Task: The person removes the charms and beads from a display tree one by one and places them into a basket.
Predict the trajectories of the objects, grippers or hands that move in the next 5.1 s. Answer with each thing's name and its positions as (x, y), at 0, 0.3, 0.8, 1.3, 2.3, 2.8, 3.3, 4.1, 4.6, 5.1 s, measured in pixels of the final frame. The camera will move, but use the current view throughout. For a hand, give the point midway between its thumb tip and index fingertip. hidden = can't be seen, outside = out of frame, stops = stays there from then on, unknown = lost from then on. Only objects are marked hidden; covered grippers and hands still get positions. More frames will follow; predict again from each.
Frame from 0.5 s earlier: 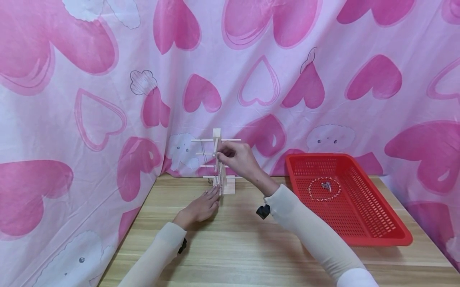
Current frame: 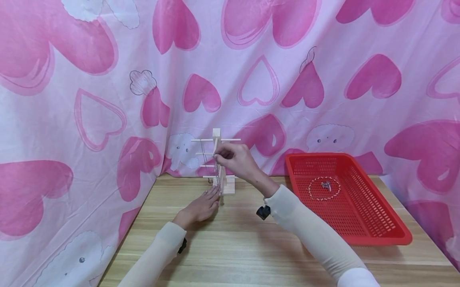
thin silver chain necklace: (219, 179) (220, 179) (223, 179) (230, 174) (259, 162) (272, 159) (287, 154) (305, 152) (308, 154) (310, 156)
right hand: (215, 157) (216, 157) (219, 157) (229, 153) (262, 136) (278, 132) (294, 127) (315, 121) (319, 125) (321, 130)

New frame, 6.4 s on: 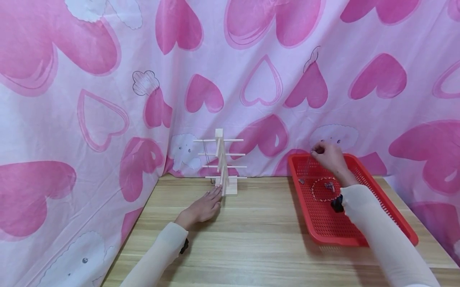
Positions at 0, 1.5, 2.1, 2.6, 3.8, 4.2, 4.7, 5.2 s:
thin silver chain necklace: (305, 171) (302, 181) stops
right hand: (314, 152) (308, 168) (303, 163) (285, 160) (239, 176) (230, 182) (229, 195) (227, 200)

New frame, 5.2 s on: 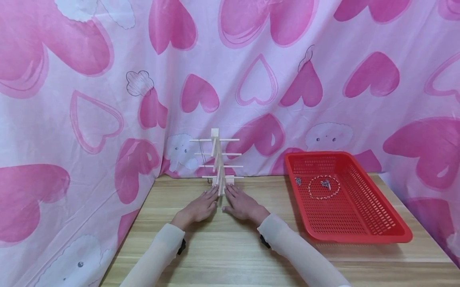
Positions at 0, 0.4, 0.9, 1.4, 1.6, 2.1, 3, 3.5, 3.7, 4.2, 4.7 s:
dark chain necklace with pendant: (204, 162) (204, 162) (204, 162) (204, 162) (204, 162) (205, 162) (202, 162) (197, 162) (192, 163) (189, 166) (187, 170)
left hand: (218, 197) (219, 196) (211, 182) (198, 155) (197, 149) (201, 146) (198, 144) (190, 143) (186, 143) (183, 144) (181, 145)

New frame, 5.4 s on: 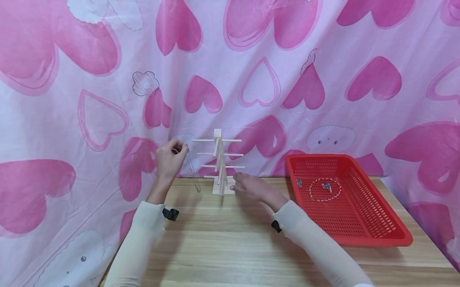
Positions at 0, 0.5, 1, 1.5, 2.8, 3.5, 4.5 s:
dark chain necklace with pendant: (193, 171) (196, 171) (205, 175) (219, 172) (257, 169) (285, 168) (317, 176)
left hand: (184, 147) (189, 145) (199, 145) (216, 143) (264, 137) (296, 138) (336, 142)
right hand: (233, 183) (247, 175) (267, 173) (288, 174) (347, 178) (363, 188) (367, 193)

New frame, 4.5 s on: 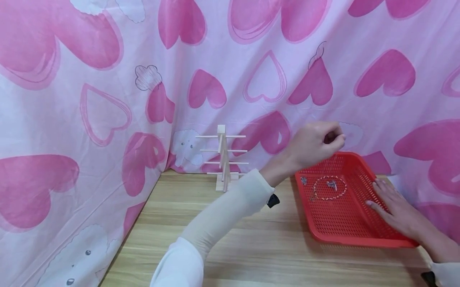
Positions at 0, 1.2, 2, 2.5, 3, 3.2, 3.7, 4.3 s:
dark chain necklace with pendant: (323, 175) (345, 199) (337, 212) (332, 217) (331, 219) (330, 219) (331, 220) hidden
left hand: (345, 140) (365, 174) (358, 191) (348, 202) (343, 211) (342, 213) (341, 215) unknown

